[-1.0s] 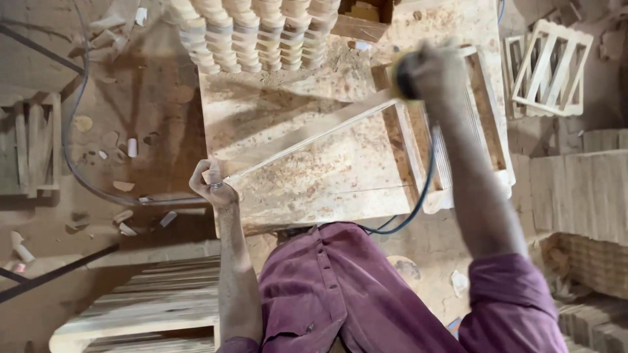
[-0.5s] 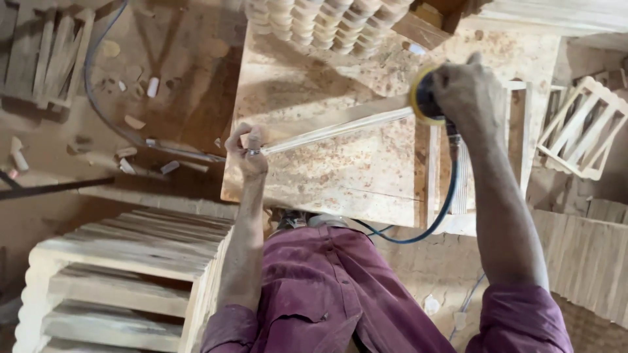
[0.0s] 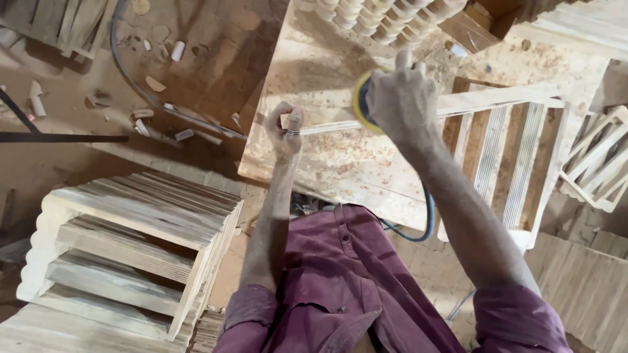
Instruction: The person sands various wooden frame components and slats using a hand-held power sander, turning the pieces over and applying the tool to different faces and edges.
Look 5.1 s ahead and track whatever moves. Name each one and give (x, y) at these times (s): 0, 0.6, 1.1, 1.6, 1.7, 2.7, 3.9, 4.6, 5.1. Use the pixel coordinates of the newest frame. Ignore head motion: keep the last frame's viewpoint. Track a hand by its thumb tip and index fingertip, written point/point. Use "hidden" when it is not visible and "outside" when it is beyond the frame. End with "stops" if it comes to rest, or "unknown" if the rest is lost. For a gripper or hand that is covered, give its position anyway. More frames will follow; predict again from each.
black and yellow power sander: (375, 101) (472, 91) (362, 101) (286, 113) (270, 121) (285, 104) (418, 129) (492, 139) (464, 124)
long slatted wooden frame: (432, 110) (411, 111) (415, 107) (411, 115) (403, 109) (413, 88) (388, 126) (390, 117) (452, 98)
left hand: (297, 110)/(296, 117) (269, 108)/(296, 121) (283, 110)/(293, 117) (288, 107)/(297, 107) (291, 107)/(304, 109) (284, 101)/(300, 107) (288, 148)/(295, 150) (282, 109)/(303, 117) (362, 116)/(339, 113)
right hand: (373, 91)/(383, 80) (477, 75)/(482, 71) (357, 91)/(368, 84) (281, 113)/(288, 97) (267, 125)/(270, 106) (283, 101)/(288, 89) (402, 114)/(409, 114) (483, 150)/(550, 113) (465, 122)/(505, 116)

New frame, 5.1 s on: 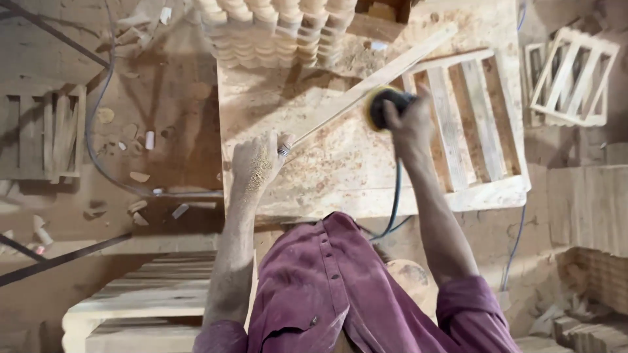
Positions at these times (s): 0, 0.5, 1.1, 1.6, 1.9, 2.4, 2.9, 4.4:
black and yellow power sander: (391, 109) (401, 85) (345, 122) (344, 127) (307, 155) (298, 160) (394, 87) (381, 102)
long slatted wooden frame: (361, 93) (352, 101) (350, 96) (334, 109) (327, 122) (334, 121) (355, 98) (370, 87)
left hand: (291, 139)/(273, 145) (292, 138)/(280, 150) (298, 129)/(284, 146) (302, 130)/(296, 134) (303, 131)/(302, 126) (299, 130)/(301, 121) (296, 133)/(293, 134) (316, 135)/(298, 126)
right hand: (390, 107)/(421, 88) (396, 78)/(423, 64) (352, 110)/(376, 90) (339, 126)/(362, 105) (303, 156)/(323, 141) (289, 170)/(309, 149) (387, 100)/(415, 85) (374, 100)/(390, 93)

